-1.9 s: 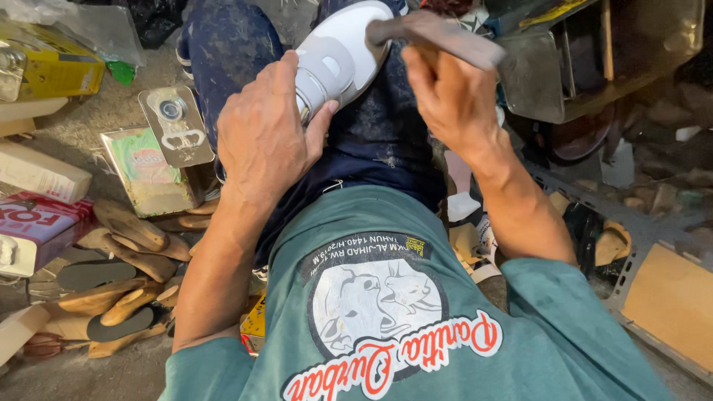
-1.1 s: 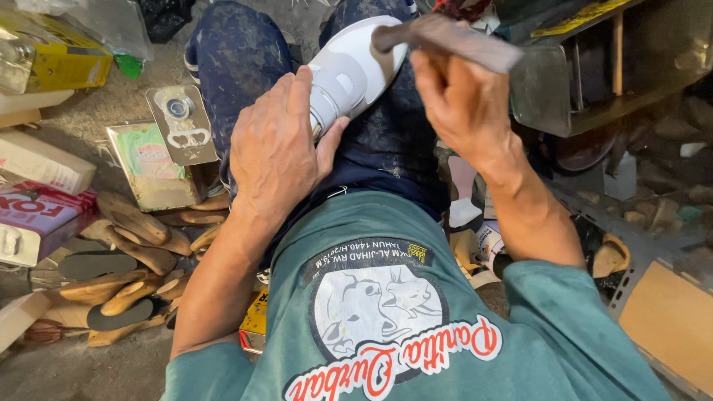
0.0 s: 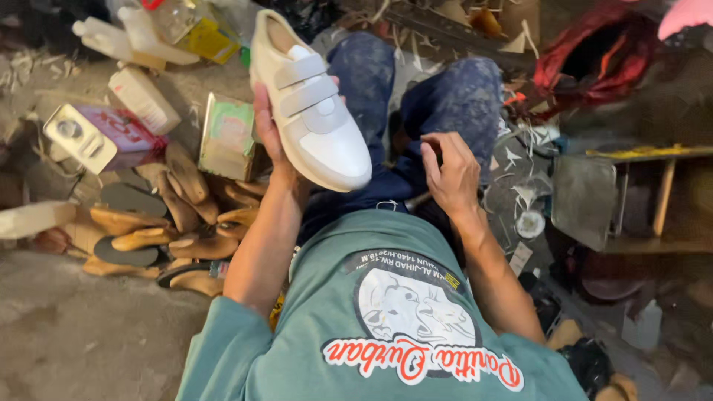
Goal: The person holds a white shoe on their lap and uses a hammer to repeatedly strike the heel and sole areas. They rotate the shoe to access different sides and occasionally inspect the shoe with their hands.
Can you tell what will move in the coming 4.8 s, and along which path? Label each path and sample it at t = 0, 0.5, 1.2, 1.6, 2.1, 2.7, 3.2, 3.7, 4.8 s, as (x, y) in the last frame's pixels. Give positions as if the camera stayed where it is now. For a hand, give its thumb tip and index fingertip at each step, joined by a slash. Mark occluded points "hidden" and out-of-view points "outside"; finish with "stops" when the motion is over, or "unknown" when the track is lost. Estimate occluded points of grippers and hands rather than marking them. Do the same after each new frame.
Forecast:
white velcro-strap shoe: (310, 102) (300, 123) (283, 102) (302, 114) (316, 122) (347, 128) (362, 146) (372, 144) (368, 131)
left hand: (263, 103)/(304, 74) (250, 106)/(309, 84) (235, 103)/(279, 76) (234, 107)/(273, 75) (247, 104)/(295, 76) (292, 125)/(322, 91) (327, 144)/(342, 113) (337, 141)/(345, 113) (322, 115)/(365, 98)
right hand: (429, 147)/(423, 143) (417, 157)/(419, 154) (421, 152)/(421, 152) (417, 152)/(420, 155) (420, 149)/(422, 156) (409, 220)/(413, 175) (378, 225)/(379, 151) (380, 232)/(383, 166) (392, 297)/(356, 234)

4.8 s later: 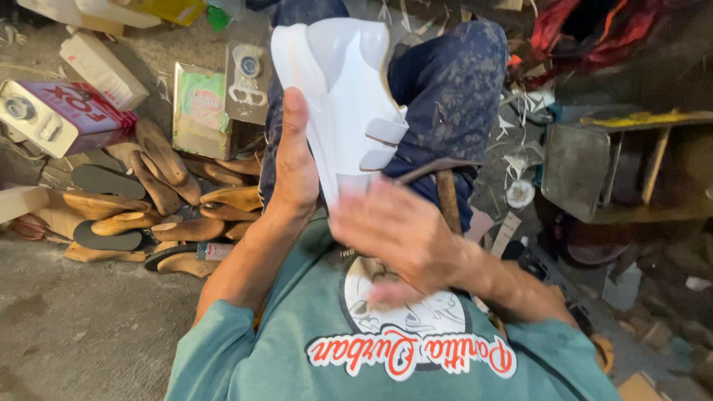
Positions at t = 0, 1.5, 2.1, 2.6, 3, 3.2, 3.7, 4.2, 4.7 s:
white velcro-strap shoe: (345, 117) (362, 96) (403, 83) (411, 63) (408, 61) (407, 64) (407, 73) stops
left hand: (289, 103)/(341, 77) (252, 121)/(213, 55) (428, 113)/(408, 64) (435, 94)/(411, 55) (434, 93)/(411, 54) (435, 96)/(410, 55) (434, 105)/(411, 68) (440, 111)/(417, 73) (439, 111)/(419, 73)
right hand: (374, 307)/(335, 236) (464, 118)/(471, 84) (480, 144)/(492, 112) (458, 127)/(465, 92) (464, 136)/(468, 101) (461, 128)/(468, 92) (472, 144)/(474, 112) (447, 127)/(448, 91) (460, 136)/(457, 103)

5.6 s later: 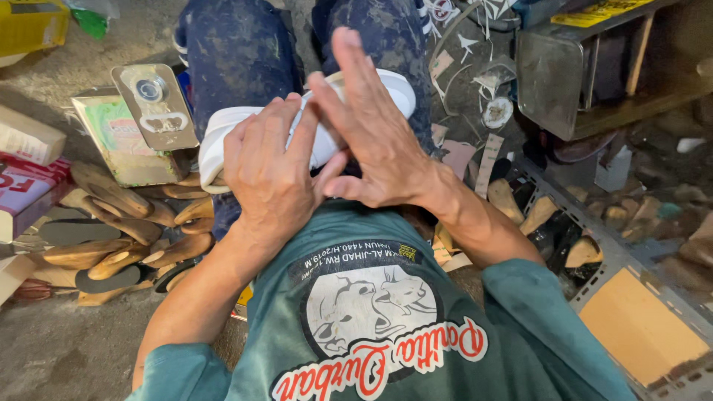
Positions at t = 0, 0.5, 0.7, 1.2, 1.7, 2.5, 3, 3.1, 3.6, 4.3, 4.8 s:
left hand: (349, 151)/(313, 110) (338, 156)/(308, 112) (332, 149)/(308, 104) (347, 157)/(314, 111) (339, 151)/(309, 109) (348, 157)/(314, 114) (343, 153)/(308, 108) (348, 154)/(313, 109) (348, 152)/(313, 112) (346, 151)/(311, 110) (351, 155)/(309, 112)
right hand: (331, 196)/(317, 87) (328, 252)/(300, 165) (317, 240)/(288, 146) (332, 255)/(309, 166) (318, 246)/(292, 145) (330, 256)/(309, 164) (320, 241)/(292, 142) (329, 249)/(304, 150) (331, 246)/(304, 149) (336, 245)/(310, 150) (359, 198)/(326, 78)

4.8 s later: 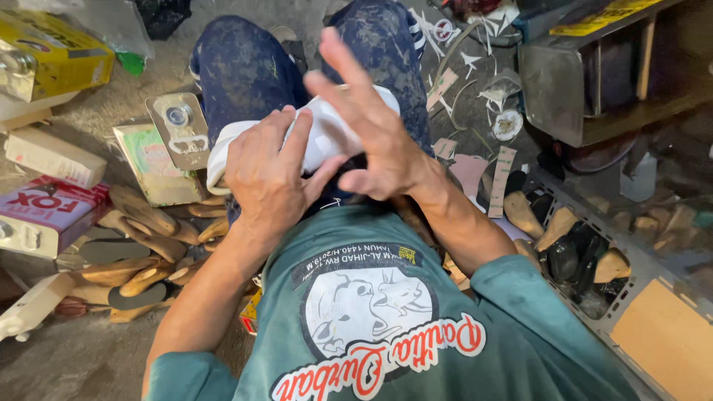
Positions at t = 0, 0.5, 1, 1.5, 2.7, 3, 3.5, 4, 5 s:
white velcro-strap shoe: (306, 134) (300, 140) (304, 160) (303, 144) (306, 141) (305, 140) (306, 146) stops
left hand: (345, 158)/(306, 121) (263, 198)/(208, 127) (316, 224)/(273, 164) (311, 174)/(304, 145) (327, 175)/(308, 144) (313, 176)/(309, 142) (334, 174)/(308, 144) stops
right hand: (347, 190)/(314, 88) (491, 113)/(508, 82) (418, 187)/(422, 133) (325, 257)/(296, 176) (325, 257)/(301, 174) (331, 257)/(305, 173) (448, 171)/(391, 75) (431, 191)/(382, 89) (363, 180)/(357, 124)

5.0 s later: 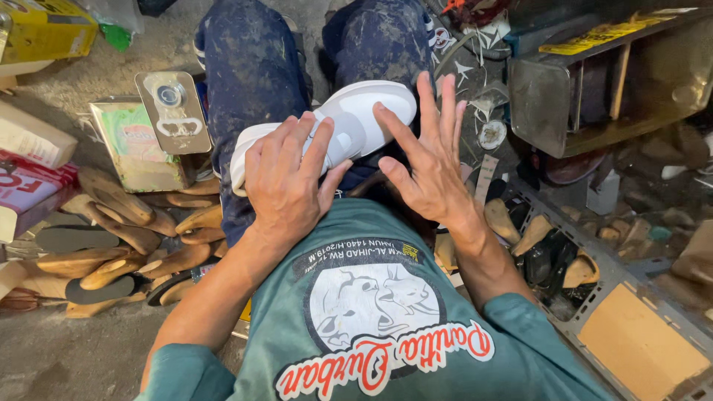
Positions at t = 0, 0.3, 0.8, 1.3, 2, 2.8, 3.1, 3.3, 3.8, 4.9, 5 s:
white velcro-strap shoe: (325, 131) (326, 134) (322, 131) (316, 134) (325, 120) (317, 120) (319, 110) (328, 111) (327, 124) (329, 108) (332, 110)
wooden-handled cobbler's hammer: (385, 183) (385, 183) (385, 183) (385, 183) (404, 183) (427, 190) (449, 200) (467, 161) (387, 55) (415, 169) (437, 157)
left hand: (351, 164)/(329, 130) (352, 167)/(330, 133) (344, 166)/(318, 125) (277, 196)/(255, 148) (296, 183)/(256, 128) (256, 129)/(270, 137) (302, 166)/(282, 114) (349, 179)/(301, 112) (345, 165)/(312, 131) (337, 151)/(303, 112) (337, 153)/(305, 117)
right hand: (383, 167)/(378, 113) (386, 171)/(380, 118) (481, 155)/(490, 112) (431, 151)/(452, 107) (397, 205)/(417, 202) (419, 209)/(427, 194) (438, 211)/(433, 207) (451, 170)/(448, 154) (388, 81)/(404, 57) (391, 179)/(427, 162) (417, 169)/(422, 158)

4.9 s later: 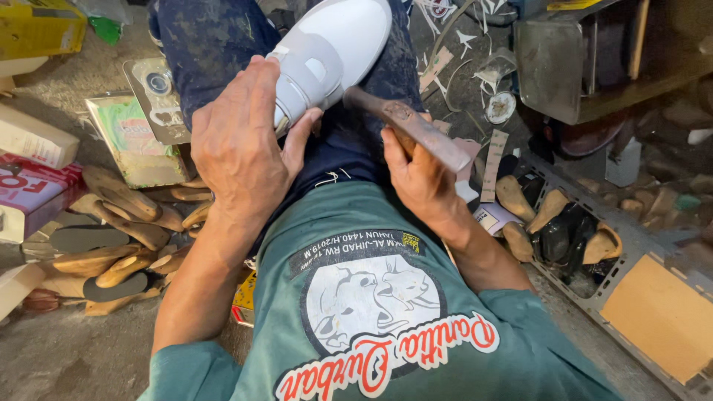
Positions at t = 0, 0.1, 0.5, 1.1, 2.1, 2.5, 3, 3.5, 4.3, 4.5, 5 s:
white velcro-strap shoe: (309, 69) (312, 71) (314, 77) (316, 76) (311, 77) (309, 77) (305, 87) (133, 133) (149, 146) (194, 138) (228, 184)
wooden-handled cobbler's hammer: (408, 131) (430, 115) (454, 54) (443, 21) (460, 96) (432, 56) (364, 190) stops
left hand: (318, 113)/(274, 69) (317, 115)/(277, 74) (324, 121)/(282, 79) (325, 116)/(284, 76) (320, 124)/(279, 83) (317, 122)/(274, 81) (273, 172)/(193, 115) (71, 186)/(79, 104) (61, 160)/(149, 91) (84, 156)/(133, 84) (95, 203)/(185, 107)
right hand: (384, 147)/(421, 124) (410, 131)/(416, 121) (425, 67)/(457, 62) (415, 44)/(434, 22) (435, 100)/(449, 96) (413, 68)/(425, 70) (426, 151)/(441, 169) (372, 128)/(347, 138) (338, 118)/(338, 113) (338, 116)/(339, 108) (358, 107)/(350, 106)

